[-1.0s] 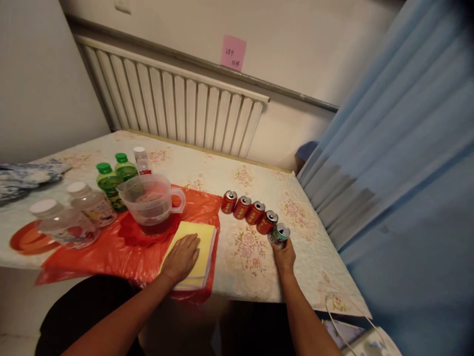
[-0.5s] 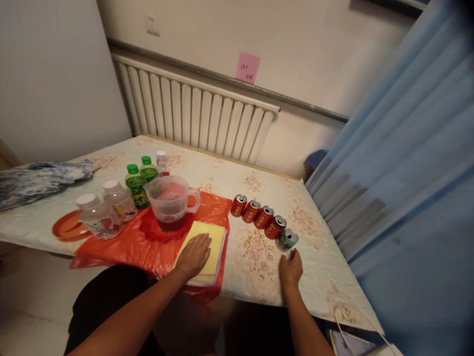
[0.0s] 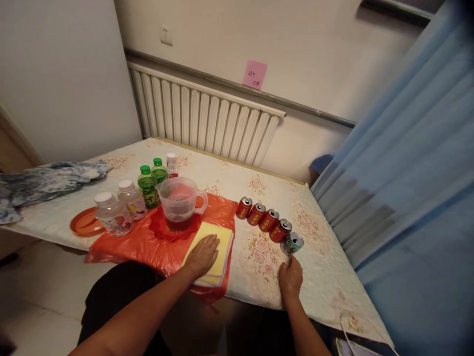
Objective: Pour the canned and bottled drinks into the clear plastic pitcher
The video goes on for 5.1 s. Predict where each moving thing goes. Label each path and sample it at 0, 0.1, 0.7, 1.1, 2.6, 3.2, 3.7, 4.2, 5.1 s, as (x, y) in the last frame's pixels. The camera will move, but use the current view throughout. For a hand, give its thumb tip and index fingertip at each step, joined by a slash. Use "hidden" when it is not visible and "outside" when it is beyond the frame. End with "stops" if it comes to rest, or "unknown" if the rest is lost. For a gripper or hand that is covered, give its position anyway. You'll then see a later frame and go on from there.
left hand: (215, 250)/(220, 240) (216, 250)/(220, 240) (215, 250)/(220, 240) (216, 247)/(219, 239) (212, 247)/(213, 234) (181, 250)/(187, 242) (120, 233)/(101, 229) (125, 221)/(99, 214) (124, 220)/(105, 219)

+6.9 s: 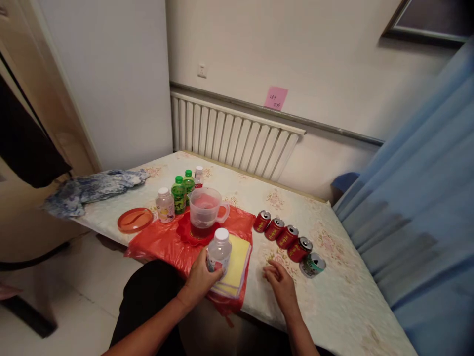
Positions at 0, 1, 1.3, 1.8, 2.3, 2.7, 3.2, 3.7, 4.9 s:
clear plastic bottle with red fruit label: (218, 253) (228, 272) (226, 275) (209, 269) (197, 266) (197, 266) (196, 267) (191, 265) (183, 262)
white bottle cap: (221, 235) (242, 259) (243, 261) (245, 256) (237, 257) (239, 259) (231, 255) stops
left hand: (219, 267)/(216, 250) (223, 286)/(223, 263) (220, 290)/(222, 266) (209, 284)/(204, 261) (200, 282)/(194, 261) (199, 282)/(193, 262) (198, 283)/(192, 262) (195, 279)/(189, 261) (187, 274)/(182, 258)
right hand: (268, 271)/(269, 262) (236, 268)/(238, 249) (238, 266)/(238, 251) (243, 255)/(243, 250) (237, 253)/(236, 253) (239, 254)/(237, 255) (234, 253)/(235, 250) (238, 259)/(237, 254) (235, 228)/(235, 225)

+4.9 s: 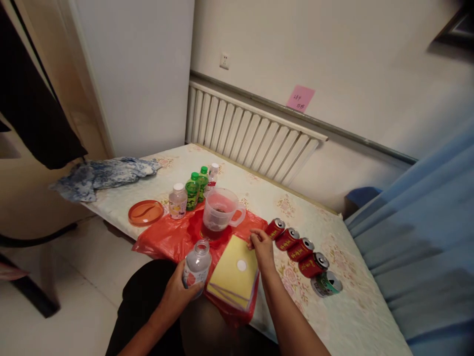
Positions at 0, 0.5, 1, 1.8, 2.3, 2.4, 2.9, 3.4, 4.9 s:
clear plastic bottle with red fruit label: (197, 267) (193, 267) (193, 267) (192, 267) (195, 269) (196, 269) (218, 265) (232, 259) (239, 262)
clear plastic pitcher: (219, 213) (219, 213) (217, 212) (212, 212) (230, 217) (237, 223) (272, 256) (291, 273) (289, 267)
left hand: (200, 280)/(194, 260) (195, 280)/(192, 259) (194, 280)/(193, 258) (193, 282)/(194, 260) (197, 284)/(194, 260) (199, 284)/(195, 259) (218, 283)/(215, 255) (231, 276)/(226, 249) (234, 279)/(233, 251)

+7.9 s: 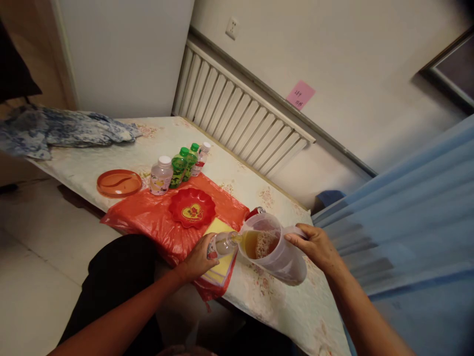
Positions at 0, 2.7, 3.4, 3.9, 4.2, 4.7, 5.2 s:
clear plastic bottle with red fruit label: (221, 245) (192, 256) (202, 257) (221, 262) (226, 266) (231, 266) (234, 258)
white bottle cap: hidden (220, 243) (228, 242) (257, 257) (263, 259) (263, 264) (250, 243)
clear plastic pitcher: (271, 249) (202, 193) stops
left hand: (214, 260)/(216, 235) (192, 271)/(192, 245) (201, 276)/(202, 248) (218, 285)/(219, 255) (222, 287)/(224, 256) (226, 286)/(230, 255) (230, 278)/(231, 248)
right hand: (285, 235)/(299, 245) (235, 197)/(228, 199) (226, 247)/(225, 239) (255, 261)/(244, 244) (253, 266)/(252, 245) (253, 267)/(248, 257) (254, 269)/(258, 237)

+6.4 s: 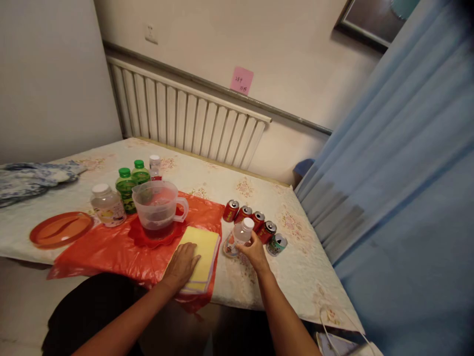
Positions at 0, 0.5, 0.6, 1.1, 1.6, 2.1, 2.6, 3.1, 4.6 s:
clear plastic bottle with red fruit label: (238, 238) (235, 224) (234, 223) stops
white bottle cap: (248, 223) (242, 211) (239, 210) stops
left hand: (198, 255)/(199, 248) (194, 257)/(197, 253) (194, 257)/(197, 253) (194, 258)/(197, 252) (194, 258)/(196, 252) (193, 258)/(197, 252) (193, 258)/(197, 253) (193, 258)/(196, 254) (116, 230)/(96, 223)
right hand: (236, 245)/(241, 229) (232, 227)/(238, 215) (232, 227)/(237, 214) (228, 235)/(237, 225) (228, 233)/(234, 225) (228, 232)/(234, 224) (229, 234)/(235, 225) (231, 245)/(235, 238) (230, 255)/(230, 249)

